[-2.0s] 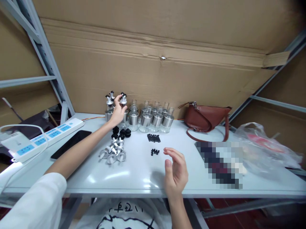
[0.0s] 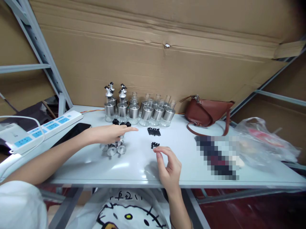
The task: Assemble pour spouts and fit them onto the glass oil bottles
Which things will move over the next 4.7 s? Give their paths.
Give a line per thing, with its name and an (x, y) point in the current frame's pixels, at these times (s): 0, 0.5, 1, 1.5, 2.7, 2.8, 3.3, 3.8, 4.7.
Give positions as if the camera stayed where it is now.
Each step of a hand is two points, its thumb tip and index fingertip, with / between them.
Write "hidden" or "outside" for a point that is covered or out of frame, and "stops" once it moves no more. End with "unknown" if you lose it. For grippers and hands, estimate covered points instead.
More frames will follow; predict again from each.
silver pour spout: (121, 149) (124, 149) (138, 148) (139, 147) (146, 159) (146, 158) (143, 160) (148, 158) (147, 156)
left hand: (120, 139)/(134, 131) (120, 139)/(129, 138) (137, 145)/(145, 141) (138, 144)/(144, 143) (147, 171)/(148, 161) (147, 169)/(151, 163) (147, 168)/(148, 162) (147, 168)/(153, 164) (146, 164)/(152, 162)
right hand: (159, 153)/(155, 153) (159, 153)/(154, 153) (140, 161)/(138, 157) (138, 165)/(133, 161) (151, 152)/(148, 153) (153, 152)/(150, 152) (161, 149)/(157, 145) (158, 149)/(157, 147) (160, 148)/(157, 150)

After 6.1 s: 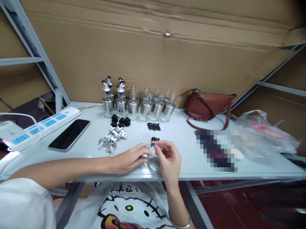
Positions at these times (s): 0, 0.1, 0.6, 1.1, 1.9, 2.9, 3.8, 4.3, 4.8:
silver pour spout: (146, 150) (146, 150) (146, 151) (147, 150) (150, 149) (152, 141) (148, 147) (148, 148) (146, 151)
black ribbed stopper: hidden hidden hidden (127, 120) (128, 120) (133, 120) (140, 144) (141, 145) (141, 148)
left hand: (147, 159)/(152, 159) (146, 159)/(152, 158) (145, 160)/(150, 158) (144, 162)/(149, 160) (128, 118)/(129, 118) (127, 119)/(125, 121) (136, 146)/(135, 144) (138, 148)/(142, 145) (141, 151)/(139, 149)
right hand: (155, 145)/(157, 146) (155, 145)/(157, 145) (153, 146)/(155, 145) (153, 146)/(153, 144) (152, 146)/(151, 144) (156, 145)/(155, 143) (153, 150)/(152, 147) (150, 151)/(151, 148) (149, 154)/(146, 152)

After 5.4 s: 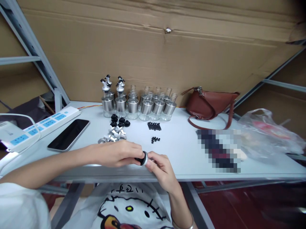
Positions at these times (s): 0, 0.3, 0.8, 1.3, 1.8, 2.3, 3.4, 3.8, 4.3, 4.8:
silver pour spout: (145, 159) (145, 158) (144, 154) (145, 149) (143, 153) (142, 153) (143, 146) (140, 144) (143, 144) (143, 144)
small black spout tip: hidden hidden hidden hidden hidden hidden hidden (134, 135) (141, 135) (141, 136)
black ribbed stopper: (142, 158) (140, 157) (143, 149) (144, 147) (143, 151) (142, 152) (143, 149) stops
black spout lever: hidden hidden hidden hidden hidden hidden hidden (158, 127) (159, 128) (169, 142)
left hand: (141, 161)/(138, 167) (143, 163)/(138, 163) (144, 159)/(142, 145) (145, 152)/(145, 147) (147, 156)/(142, 150) (146, 155)/(140, 152) (142, 153)/(142, 146) (142, 151)/(140, 145) (143, 151)/(146, 143) (143, 152)/(146, 146)
right hand: (145, 158)/(144, 167) (146, 159)/(141, 165) (148, 153)/(141, 161) (150, 148)/(146, 145) (144, 151)/(143, 147) (143, 155)/(142, 149) (142, 154)/(147, 150) (146, 151)/(142, 145) (156, 140)/(158, 130) (173, 144)/(171, 139)

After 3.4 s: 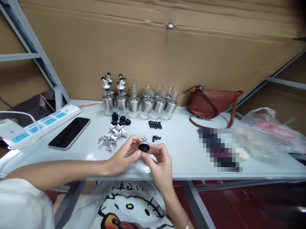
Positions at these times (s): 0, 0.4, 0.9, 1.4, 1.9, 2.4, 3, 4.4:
silver pour spout: (144, 144) (140, 142) (143, 142) (144, 142) (145, 148) (145, 151) (145, 150) (144, 147)
small black spout tip: hidden (135, 134) (142, 134) (142, 134) (145, 139) (146, 142) (145, 141) hidden
black ribbed stopper: (144, 148) (141, 148) (143, 147) (143, 148) (143, 153) (143, 156) (144, 156) (142, 153)
black spout lever: hidden (160, 126) (160, 126) (170, 140) (159, 137) (152, 137) (149, 140) (146, 140)
left hand: (143, 151)/(142, 145) (143, 149)/(141, 143) (144, 150)/(147, 142) (144, 151)/(147, 145) (146, 158)/(144, 135) (145, 161)/(146, 136) (147, 162)/(145, 135) (145, 156)/(143, 139)
right hand: (143, 153)/(148, 149) (147, 150)/(143, 143) (157, 139)/(159, 129) (174, 143)/(171, 138) (164, 140)/(161, 141) (158, 142)/(153, 140) (155, 144)/(149, 142) (146, 151)/(147, 145)

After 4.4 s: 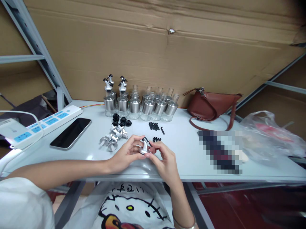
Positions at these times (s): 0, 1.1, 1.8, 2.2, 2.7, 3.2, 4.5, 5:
silver pour spout: (144, 148) (144, 146) (143, 146) (143, 148) (144, 149) (149, 153) (173, 142) (172, 145)
black ribbed stopper: (143, 154) (145, 153) (144, 152) (143, 155) (145, 155) (152, 160) (171, 147) (171, 152)
black spout lever: (147, 141) (144, 139) (144, 140) (144, 141) (144, 142) (147, 146) (176, 132) (177, 133)
glass oil bottle with steel sleeve: (135, 106) (135, 106) (135, 106) (135, 106) (135, 106) (135, 106) (148, 114) (147, 159)
left hand: (145, 156)/(144, 140) (146, 152)/(142, 139) (146, 153)/(141, 140) (147, 158)/(142, 139) (145, 157)/(141, 140) (143, 146)/(144, 145) (148, 98)/(145, 83) (151, 148)/(150, 141)
right hand: (146, 152)/(148, 146) (143, 154)/(146, 150) (145, 154)/(146, 149) (138, 160)/(146, 146) (139, 157)/(143, 144) (146, 160)/(147, 149) (171, 148)/(173, 141) (172, 155)/(171, 142)

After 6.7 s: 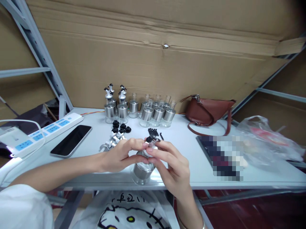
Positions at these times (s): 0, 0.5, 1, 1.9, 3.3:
silver pour spout: (151, 146) (151, 149) (146, 102) (134, 97) (134, 98)
black spout lever: (151, 139) (152, 142) (146, 94) (134, 93) (134, 93)
glass oil bottle with steel sleeve: (143, 169) (144, 170) (141, 127) (134, 114) (133, 113)
left hand: (145, 159)/(151, 151) (144, 159)/(155, 149) (145, 114)/(139, 108) (134, 103)/(132, 99) (122, 144)/(124, 142)
right hand: (153, 157)/(145, 150) (155, 158)/(146, 153) (179, 147)/(183, 138) (153, 147)/(156, 137) (124, 180)/(123, 161)

